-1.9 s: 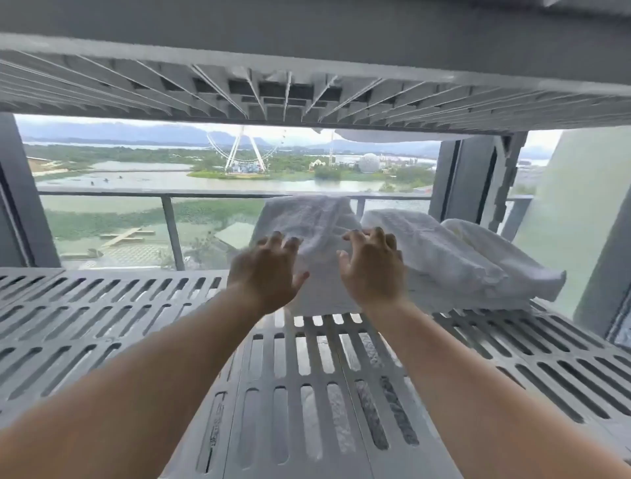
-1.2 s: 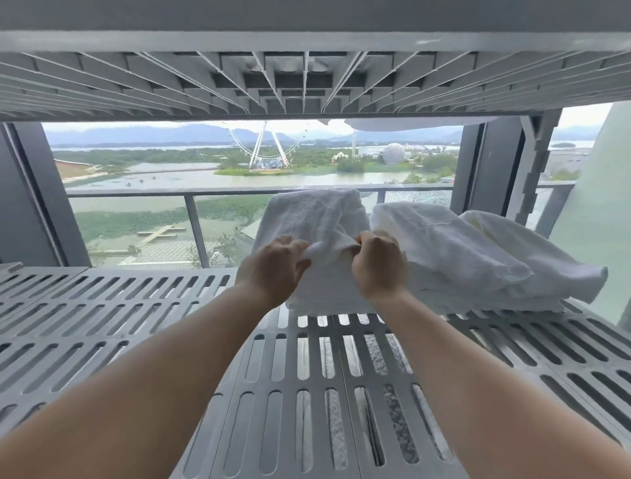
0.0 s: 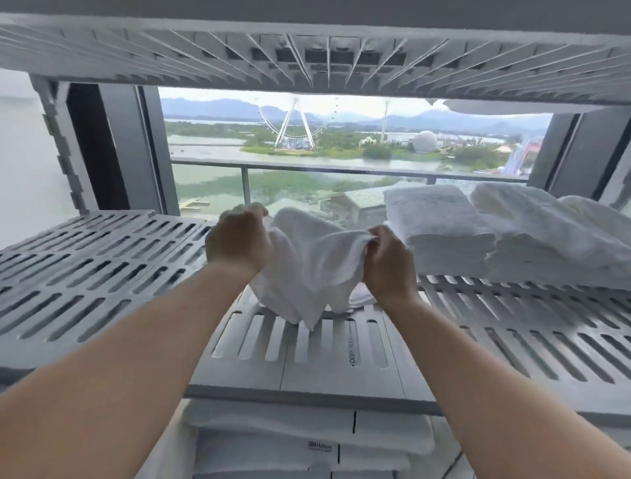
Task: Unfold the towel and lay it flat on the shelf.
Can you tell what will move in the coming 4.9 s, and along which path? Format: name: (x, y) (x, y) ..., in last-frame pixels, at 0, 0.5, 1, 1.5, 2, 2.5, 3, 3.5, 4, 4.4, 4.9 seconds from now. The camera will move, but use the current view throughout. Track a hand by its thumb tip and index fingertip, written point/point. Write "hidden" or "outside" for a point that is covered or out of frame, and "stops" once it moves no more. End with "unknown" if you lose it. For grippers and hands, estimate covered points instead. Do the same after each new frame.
white towel: (311, 265) (294, 260) stops
white towel: (547, 225) (547, 225) (546, 218) (539, 219) (555, 224) (577, 244) (590, 281) (558, 305) (571, 299) stops
white towel: (603, 219) (603, 219) (603, 219) (603, 219) (603, 219) (603, 219) (603, 219) (603, 219) (628, 236) (620, 236) outside
left hand: (256, 226)/(261, 210) (425, 235)/(426, 224) (536, 250)/(537, 231) (520, 229)/(513, 228) (541, 206)/(537, 210) (519, 217)/(519, 220) (497, 239)/(505, 232) outside outside/(625, 251) (626, 252)/(619, 257) outside
right hand: (375, 240)/(365, 239) (490, 257)/(478, 242) (608, 260)/(598, 233) (624, 237)/(610, 237) outside/(623, 230) outside outside outside outside outside outside

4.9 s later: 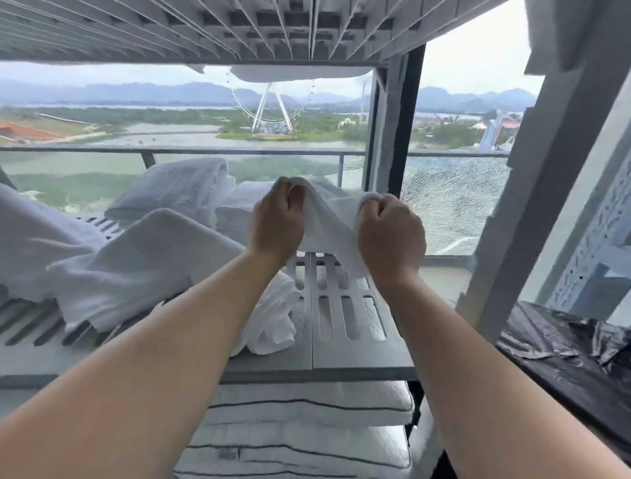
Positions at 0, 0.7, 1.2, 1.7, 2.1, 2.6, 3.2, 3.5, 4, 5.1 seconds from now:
white towel: (35, 242) (35, 242) (35, 242) (35, 242) (26, 240) (13, 247) outside outside outside outside
white towel: (335, 219) (311, 317) (366, 314) hidden hidden hidden hidden hidden hidden hidden
left hand: (294, 187)/(299, 200) (267, 315)/(273, 274) (197, 266)/(216, 264) outside outside outside outside outside outside outside
right hand: (378, 199)/(365, 211) (355, 281)/(353, 259) (269, 251)/(264, 246) (4, 265)/(12, 250) outside (0, 210)/outside outside outside outside outside

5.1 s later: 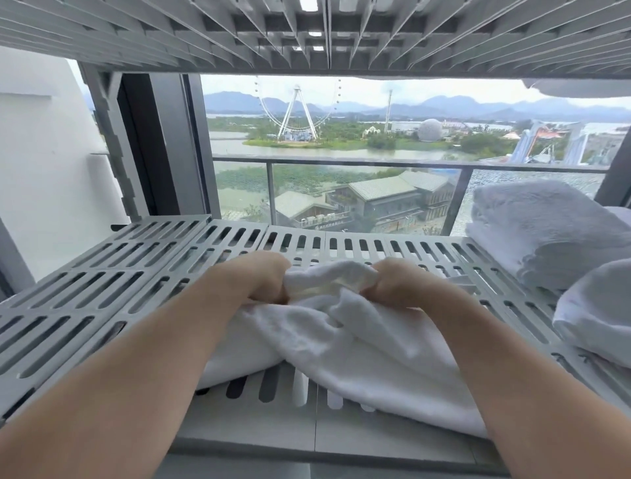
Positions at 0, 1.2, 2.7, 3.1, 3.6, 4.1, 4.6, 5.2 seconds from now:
white towel: (335, 331) (325, 261) (314, 363) (323, 375) (332, 391) (329, 342) (343, 327) (323, 297)
left hand: (286, 302)/(280, 296) (273, 294)/(294, 287) (248, 435)/(270, 439) outside/(331, 403) (303, 377)/(288, 403) (307, 284)/(305, 272) (313, 270)/(299, 250) (280, 251)/(269, 240)
right hand: (356, 296)/(368, 296) (371, 292)/(369, 279) (478, 439)/(472, 430) (474, 468)/(473, 456) (474, 406)/(470, 419) (411, 312)/(397, 304) (417, 260)/(417, 259) (359, 248)/(362, 238)

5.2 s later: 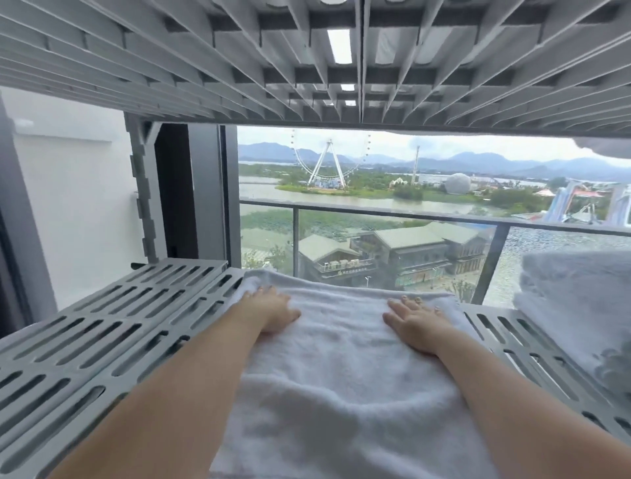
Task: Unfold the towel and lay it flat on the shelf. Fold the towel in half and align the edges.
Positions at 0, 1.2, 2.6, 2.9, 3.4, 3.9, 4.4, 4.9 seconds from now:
white towel: (340, 370) (342, 395) (347, 387) (344, 419) (340, 425) (347, 426) (306, 434) (347, 410)
left hand: (295, 310)/(285, 295) (270, 282)/(274, 282) (276, 261)/(277, 268) (263, 282)/(262, 283) (236, 339)/(240, 345) (241, 340)/(233, 335) (211, 324)/(232, 330) (192, 293)/(211, 287)
right hand: (386, 314)/(389, 301) (400, 297)/(396, 291) (419, 279)/(420, 278) (430, 309)/(429, 309) (460, 371)/(440, 356) (469, 373)/(448, 363) (277, 306)/(273, 315) (231, 298)/(238, 301)

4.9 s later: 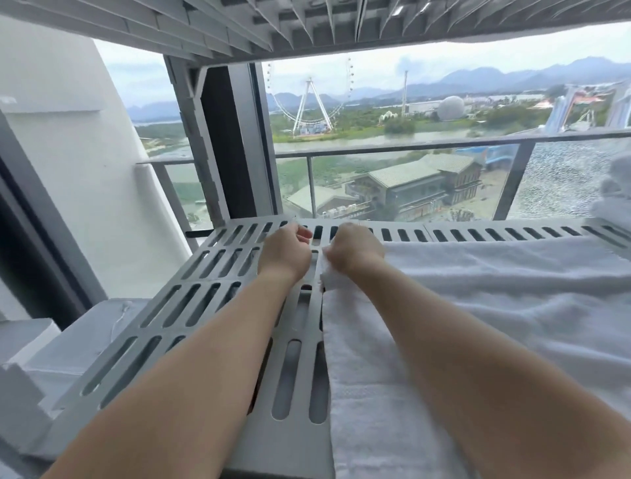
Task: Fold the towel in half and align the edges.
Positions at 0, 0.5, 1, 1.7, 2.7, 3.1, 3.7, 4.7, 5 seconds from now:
white towel: (483, 326) (495, 320) (502, 319) (500, 314) (498, 334) (503, 330) (505, 329) (496, 349) (503, 344)
left hand: (296, 245)/(310, 237) (331, 255)/(345, 244) (341, 227)/(336, 233) (323, 246)/(317, 237) (324, 241)/(334, 242) (308, 238)/(330, 242) (302, 253)/(336, 258) (506, 287)/(475, 260) (507, 296)/(478, 266)
right hand: (330, 245)/(338, 247) (348, 239)/(345, 235) (360, 226)/(347, 215) (333, 240)/(335, 238) (364, 255)/(369, 267) (351, 280)/(350, 273) (346, 285)/(358, 291) (557, 285)/(519, 267) (610, 279)/(559, 269)

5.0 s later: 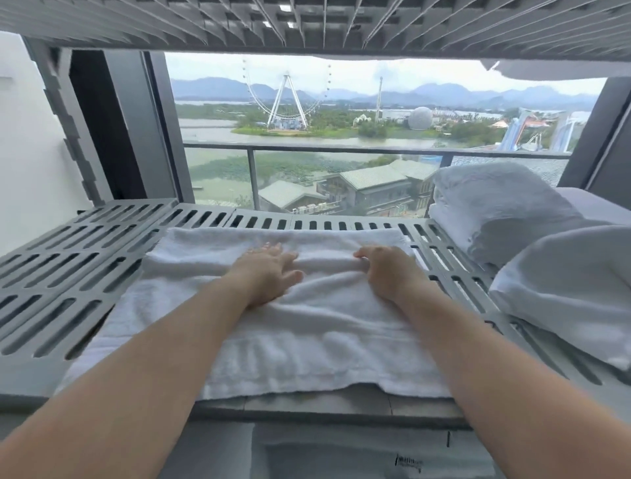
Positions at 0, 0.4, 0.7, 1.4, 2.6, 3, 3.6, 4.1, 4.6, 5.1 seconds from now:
white towel: (301, 311) (302, 310) (287, 311) (293, 310) (274, 321) (276, 339) (291, 351) (298, 313) (294, 266) (300, 273)
left hand: (302, 271)/(297, 248) (287, 272)/(285, 261) (221, 266)/(232, 268) (279, 272)/(275, 266) (269, 365)/(283, 350) (285, 423)/(293, 378) (167, 405)/(210, 371) (136, 294)/(165, 289) (205, 229)/(218, 239) (230, 237)/(250, 227)
right hand: (383, 261)/(358, 253) (390, 259)/(371, 256) (398, 266)/(375, 262) (379, 267)/(371, 270) (404, 383)/(375, 359) (392, 428)/(383, 379) (441, 405)/(425, 387) (445, 300)/(423, 291) (389, 231)/(377, 233) (373, 240)/(375, 225)

